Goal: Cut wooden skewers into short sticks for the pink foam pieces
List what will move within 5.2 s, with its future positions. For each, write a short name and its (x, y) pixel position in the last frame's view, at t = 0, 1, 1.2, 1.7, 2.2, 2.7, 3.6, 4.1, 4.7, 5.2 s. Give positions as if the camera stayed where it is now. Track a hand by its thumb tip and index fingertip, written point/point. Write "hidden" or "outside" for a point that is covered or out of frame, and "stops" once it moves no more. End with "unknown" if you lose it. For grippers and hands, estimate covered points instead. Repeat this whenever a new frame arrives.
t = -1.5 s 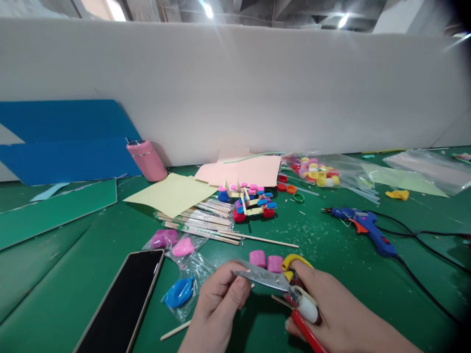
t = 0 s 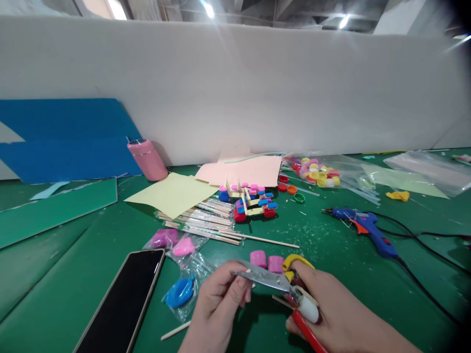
red and yellow handled scissors: (297, 295) (298, 297) (299, 299) (311, 257) (310, 256) (309, 257) (305, 274) (302, 290) (299, 294) (299, 300)
long wooden skewer: (185, 327) (185, 327) (185, 327) (185, 327) (185, 327) (217, 311) (235, 266) (235, 282) (239, 283) (239, 286)
short wooden stick: (248, 274) (248, 278) (249, 279) (237, 262) (263, 297) (257, 315) stops
left hand: (246, 276)/(252, 288) (248, 275)/(252, 298) (247, 276)/(250, 301) (240, 263)/(243, 271) (259, 295)/(263, 308) (240, 302)/(248, 306) (236, 263)/(236, 245) (241, 283)/(251, 279) (242, 284)/(258, 282) (245, 287)/(254, 303)
right hand: (290, 322)/(296, 298) (292, 326)/(299, 301) (289, 324)/(299, 304) (300, 264)/(314, 261) (302, 263)/(310, 256) (302, 264)/(308, 255) (292, 287)/(304, 271) (293, 310)/(301, 286) (293, 317)/(299, 292) (289, 323)/(300, 300)

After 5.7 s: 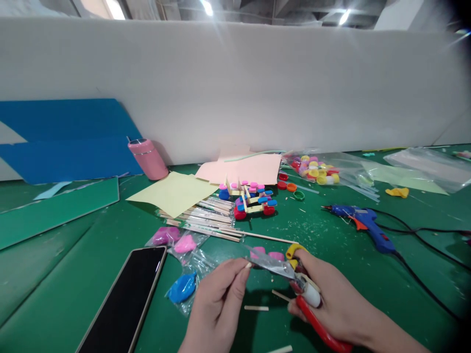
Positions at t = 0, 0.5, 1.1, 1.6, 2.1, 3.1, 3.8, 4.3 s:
red and yellow handled scissors: (303, 284) (297, 288) (298, 294) (297, 292) (311, 237) (328, 233) stops
long wooden skewer: (239, 275) (236, 280) (237, 282) (237, 283) (182, 296) (205, 291) (242, 264) (242, 264)
short wooden stick: (257, 308) (257, 308) (257, 308) (257, 308) (257, 308) (257, 308) (262, 305) (254, 276)
short wooden stick: (282, 296) (282, 296) (282, 296) (282, 296) (282, 296) (282, 296) (281, 294) (276, 288)
left hand: (248, 273)/(261, 268) (246, 279)/(262, 275) (247, 281)/(256, 294) (247, 284)/(256, 297) (223, 254)/(228, 237) (232, 259)/(236, 250) (255, 303)/(258, 312) (251, 280)/(253, 291)
right hand: (290, 303)/(299, 283) (292, 309)/(296, 285) (290, 317)/(297, 296) (286, 311)/(297, 294) (310, 246)/(314, 232) (333, 229)/(335, 217) (288, 297)/(282, 296) (281, 288)/(281, 293)

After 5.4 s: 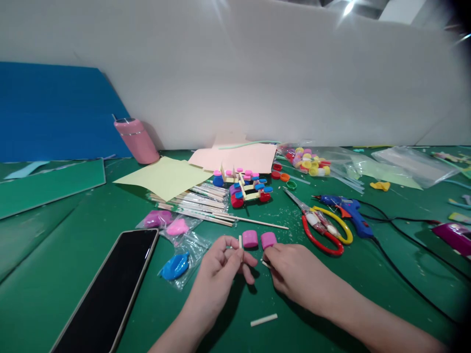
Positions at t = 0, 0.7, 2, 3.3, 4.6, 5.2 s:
short wooden stick: (241, 246) (256, 256) (247, 253) (256, 263) (252, 270) hidden
short wooden stick: (266, 264) (263, 256) (251, 253) (259, 264) (255, 270) hidden
short wooden stick: (263, 320) (263, 320) (264, 252) (261, 267) (258, 269) hidden
left hand: (245, 247)/(242, 249) (261, 259)/(267, 264) (257, 256)/(265, 261) (262, 260)/(272, 275) (252, 284)/(264, 266) (247, 278)/(269, 278)
right hand: (276, 266)/(271, 269) (261, 257)/(259, 262) (266, 248)/(264, 245) (256, 254)/(259, 261) (254, 274)/(256, 279) (258, 276)/(257, 279)

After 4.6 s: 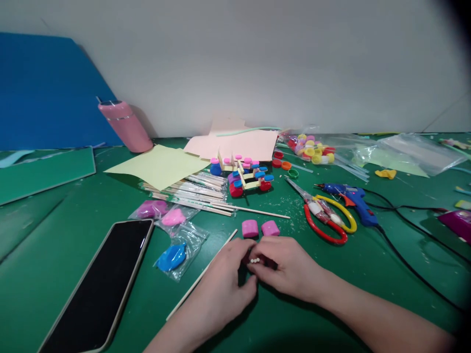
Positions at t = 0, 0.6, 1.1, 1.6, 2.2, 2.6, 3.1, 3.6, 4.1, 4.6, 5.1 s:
short wooden stick: (252, 261) hidden hidden (255, 255) (261, 249) (260, 249) (261, 259) (265, 257) (265, 256) (265, 258) (262, 255)
short wooden stick: (255, 261) hidden hidden (259, 255) (264, 250) (263, 249) (265, 259) (269, 258) (268, 258) (268, 259) (265, 256)
short wooden stick: (258, 260) hidden hidden (262, 254) (267, 251) (266, 249) (268, 260) (272, 258) (271, 258) (272, 259) (267, 256)
left hand: (252, 275)/(264, 257) (247, 269)/(270, 268) (244, 264)/(270, 262) (242, 248)/(256, 248) (267, 268)/(271, 279) (267, 264)/(271, 286) (274, 266)/(279, 286) (266, 261)/(284, 271) (271, 261)/(285, 275) (267, 263)/(286, 275) (275, 267)/(277, 290)
right hand: (254, 264)/(255, 269) (258, 266)/(257, 269) (255, 265)/(260, 271) (252, 265)/(256, 267) (256, 256)/(260, 257) (258, 268)/(262, 265) (260, 244)/(264, 256) (261, 238)/(270, 251) (261, 239)/(268, 252) (261, 239)/(269, 252) (259, 263)/(260, 269)

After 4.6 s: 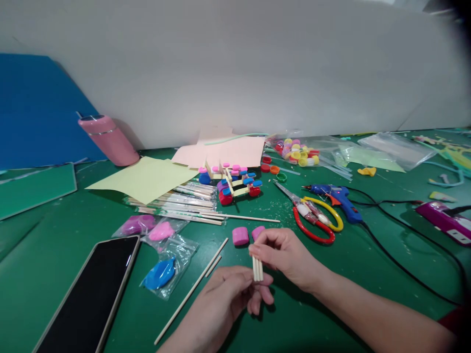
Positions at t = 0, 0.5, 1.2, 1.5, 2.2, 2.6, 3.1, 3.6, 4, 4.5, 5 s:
short wooden stick: (255, 267) (251, 264) (246, 266) (245, 266) (239, 259) (242, 263) (243, 265) (238, 256) (247, 260) (245, 265) (253, 274)
short wooden stick: (258, 267) (254, 264) (249, 265) (248, 265) (242, 259) (245, 263) (246, 264) (241, 254) (248, 262) (246, 269) (255, 274)
short wooden stick: (261, 267) (256, 264) (252, 264) (251, 263) (245, 259) (249, 264) (249, 265) (242, 253) (249, 264) (247, 273) (256, 275)
left hand: (257, 272)/(275, 282) (264, 275)/(268, 298) (262, 273)/(272, 294) (261, 272)/(270, 290) (252, 267)/(260, 277) (257, 269)/(267, 275) (257, 271)/(269, 273) (242, 263)/(252, 259) (235, 271)/(242, 254) (257, 273)/(252, 285) (262, 276)/(269, 313)
right hand: (249, 247)/(258, 259) (248, 272)/(250, 278) (253, 268)/(239, 264) (256, 269)/(239, 265) (248, 297)/(238, 239) (244, 299)/(234, 250) (246, 301)/(233, 255) (256, 276)/(247, 249) (247, 262)/(261, 276) (256, 263)/(264, 277) (257, 277)/(261, 282)

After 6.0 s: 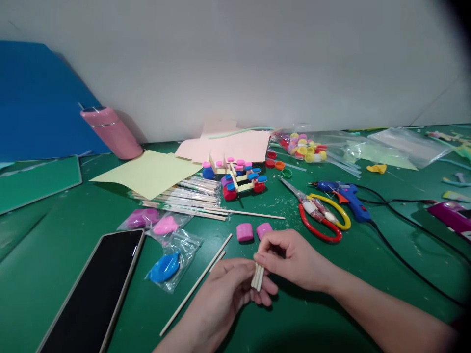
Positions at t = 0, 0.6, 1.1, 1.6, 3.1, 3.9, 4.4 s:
short wooden stick: (255, 276) (250, 259) (249, 259) (247, 258) (248, 258) (250, 262) (251, 262)
short wooden stick: (258, 277) (252, 262) (251, 262) (250, 261) (251, 261) (253, 266) (254, 267)
short wooden stick: (261, 277) (255, 266) (254, 266) (253, 264) (254, 265) (257, 269) (257, 269)
left hand: (258, 262)/(273, 281) (261, 259)/(271, 269) (260, 258)/(268, 268) (258, 257)/(268, 265) (259, 259)/(269, 269) (260, 261)/(270, 276) (260, 259)/(271, 274)
right hand: (256, 258)/(264, 268) (261, 245)/(254, 257) (256, 253)/(254, 259) stops

